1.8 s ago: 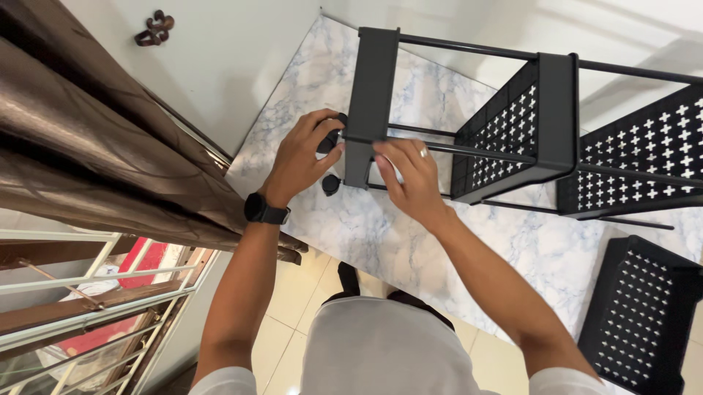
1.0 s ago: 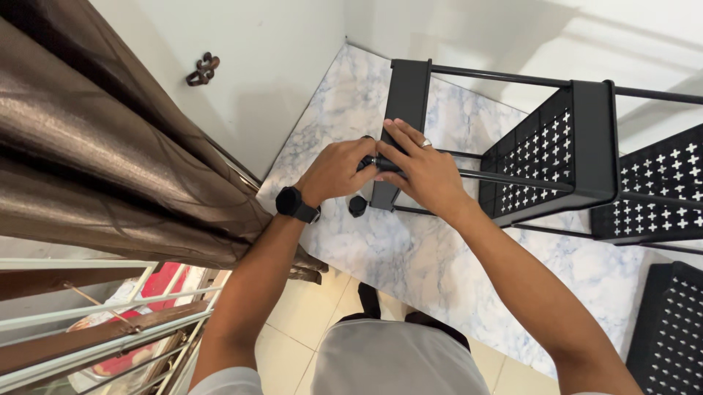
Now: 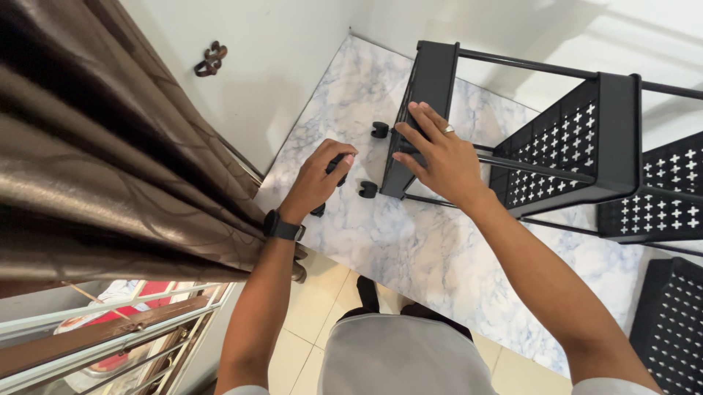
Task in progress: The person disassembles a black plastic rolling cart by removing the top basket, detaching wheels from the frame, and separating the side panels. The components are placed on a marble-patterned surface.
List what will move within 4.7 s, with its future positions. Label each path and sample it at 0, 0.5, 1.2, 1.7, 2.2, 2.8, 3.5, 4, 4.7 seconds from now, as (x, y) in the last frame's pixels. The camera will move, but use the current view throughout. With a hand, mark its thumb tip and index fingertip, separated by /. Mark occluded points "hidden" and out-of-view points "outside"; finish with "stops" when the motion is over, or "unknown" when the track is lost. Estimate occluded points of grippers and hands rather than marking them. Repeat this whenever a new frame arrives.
black caster wheel: (337, 168) (355, 170) (371, 174) (376, 166) (371, 154) (373, 149) (371, 142) (365, 142) (363, 144)
left hand: (349, 161)/(352, 154) (369, 169)/(373, 148) (388, 175)/(389, 144) (386, 156)/(391, 143) (389, 148)/(386, 139) (383, 127)/(376, 133) (388, 129)/(383, 135) (382, 130)/(377, 132) (377, 130)/(375, 135)
right hand: (397, 156)/(400, 129) (394, 154)/(396, 127) (391, 155)/(394, 129) (392, 157)/(393, 127) (391, 155)/(394, 117) (388, 158)/(393, 114) (388, 161)/(391, 106) (385, 160)/(396, 104) (385, 159)/(399, 105)

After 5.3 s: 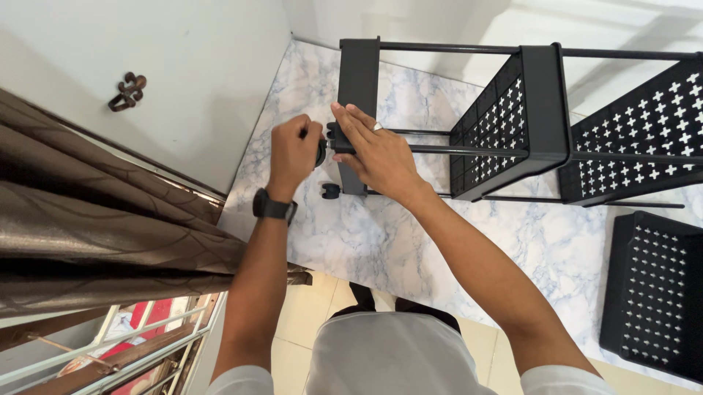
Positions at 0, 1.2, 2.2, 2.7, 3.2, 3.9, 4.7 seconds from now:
black plastic cart frame: (505, 129) (504, 127) (502, 125) (505, 125) (521, 130) (521, 141) (505, 142)
black perforated basket: (656, 294) (656, 294) (656, 294) (656, 294) (656, 294) (661, 301) outside
black caster wheel: (317, 150) (268, 183) (299, 209) (292, 216) stops
left hand: (316, 121)/(313, 137) (261, 161)/(263, 167) (311, 210)/(308, 195) (328, 192)/(324, 181) (344, 200)/(313, 175) (357, 186)/(315, 176) (347, 199)/(307, 191)
right hand: (334, 159)/(336, 103) (337, 158)/(331, 139) (342, 155)/(333, 139) (341, 156)/(330, 132) (427, 188)/(429, 179) (597, 303)/(621, 302) (594, 223)/(623, 213)

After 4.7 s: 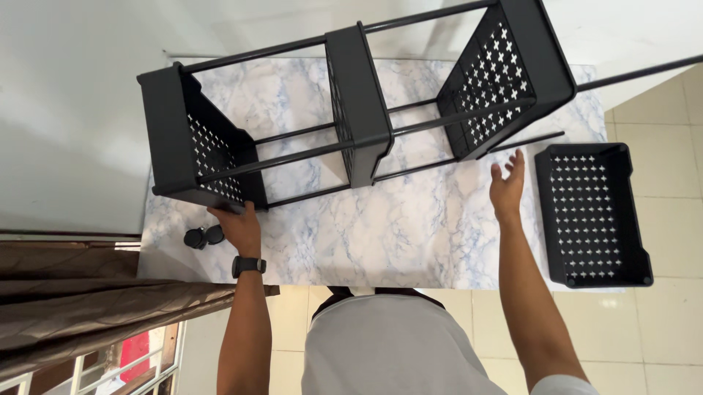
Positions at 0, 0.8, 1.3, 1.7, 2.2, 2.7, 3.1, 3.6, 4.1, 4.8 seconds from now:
black plastic cart frame: (360, 110) (356, 103) (359, 120) (360, 121) (354, 120) (354, 123) (362, 121) stops
black caster wheel: hidden hidden hidden hidden hidden hidden hidden (206, 223) (215, 221) (190, 227)
left hand: (250, 202)/(207, 204) (233, 193)/(203, 186) (222, 177)/(193, 170) (229, 167)/(210, 166) (226, 157)/(209, 156) (231, 151)/(204, 149) (195, 169)/(198, 163) (222, 224)/(212, 205) (224, 222)/(219, 215) (204, 223)/(199, 216)
right hand: (494, 165)/(518, 149) (518, 117)/(513, 118) (534, 98)/(524, 102) (524, 95)/(516, 96) (505, 91)/(506, 79) (501, 87)/(505, 73) (436, 93)/(439, 75) (257, 189)/(254, 170) (229, 224)/(224, 184) (232, 227)/(225, 188)

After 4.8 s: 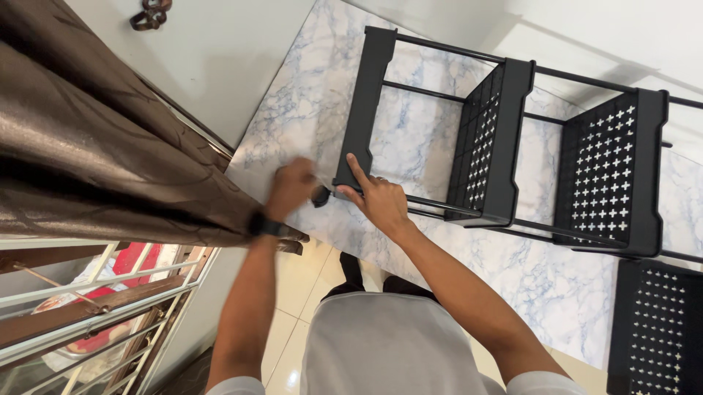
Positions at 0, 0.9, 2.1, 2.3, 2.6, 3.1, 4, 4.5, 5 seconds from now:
black plastic cart frame: (491, 146) (504, 146) (529, 146) (529, 146) (531, 140) (534, 127) (537, 130) stops
black perforated basket: (659, 329) (659, 329) (659, 329) (659, 329) (687, 349) (670, 351) (624, 327) stops
black caster wheel: (299, 176) (311, 165) (329, 175) stops
left hand: (312, 177)/(311, 169) (321, 173)/(309, 157) (424, 236)/(419, 223) (485, 246)/(466, 209) (517, 225)/(490, 197) (513, 207)/(476, 185) (512, 208)/(479, 184) (512, 215)/(490, 189) (402, 173)/(369, 159)
right hand: (340, 192)/(352, 154) (353, 181)/(368, 147) (511, 213)/(518, 199) (613, 251)/(624, 245) (653, 310)/(679, 307) (629, 337)/(634, 326) (613, 374)/(601, 358) (581, 313)/(582, 294) (511, 220)/(523, 203)

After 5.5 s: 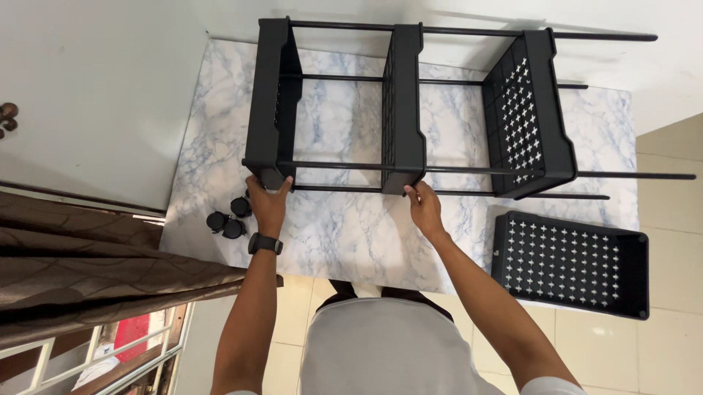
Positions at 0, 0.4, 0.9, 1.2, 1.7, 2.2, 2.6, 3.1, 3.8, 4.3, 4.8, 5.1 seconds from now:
black plastic cart frame: (403, 110) (413, 111) (444, 124) (463, 122) (453, 100) (442, 90) (439, 94) (428, 92) (396, 92) stops
black caster wheel: hidden hidden hidden hidden hidden hidden (245, 111) (229, 139) (221, 133) (227, 135) (225, 141) (232, 139)
left hand: (290, 178)/(262, 174) (287, 165)/(255, 161) (296, 145)/(256, 138) (312, 143)/(254, 110) (310, 108)/(259, 82) (287, 78)/(262, 62) (263, 95)/(257, 98) (246, 126)/(249, 121) (249, 139)/(245, 125) (255, 140)/(250, 128) (252, 134)/(249, 133) (257, 142)/(250, 129)
right hand: (406, 186)/(409, 186) (418, 176)/(421, 183) (457, 154)/(456, 163) (484, 126)/(483, 142) (484, 78)/(482, 92) (468, 76)/(479, 54) (472, 76)/(475, 67) (395, 70)/(391, 63) (264, 103)/(275, 77) stops

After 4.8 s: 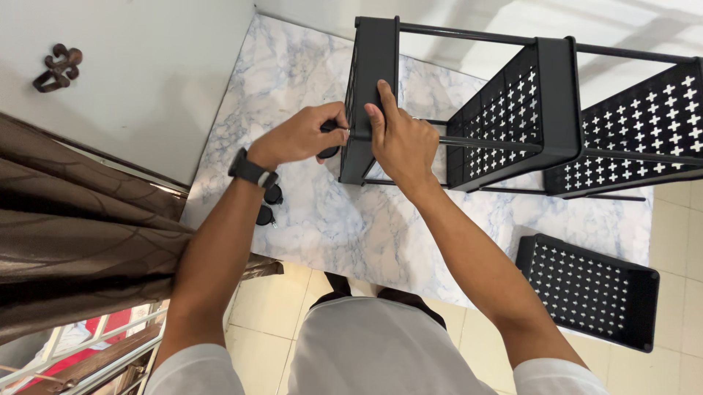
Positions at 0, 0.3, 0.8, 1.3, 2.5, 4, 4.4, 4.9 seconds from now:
black caster wheel: (330, 140) (333, 138) (330, 131) (327, 137) (330, 135) (275, 132) (273, 172) (295, 170)
left hand: (346, 135)/(339, 132) (344, 142)/(340, 128) (344, 143)/(345, 125) (343, 135)/(338, 129) (344, 140)/(344, 127) (287, 129)/(283, 124) (278, 153)/(278, 153) (286, 152)/(290, 155)

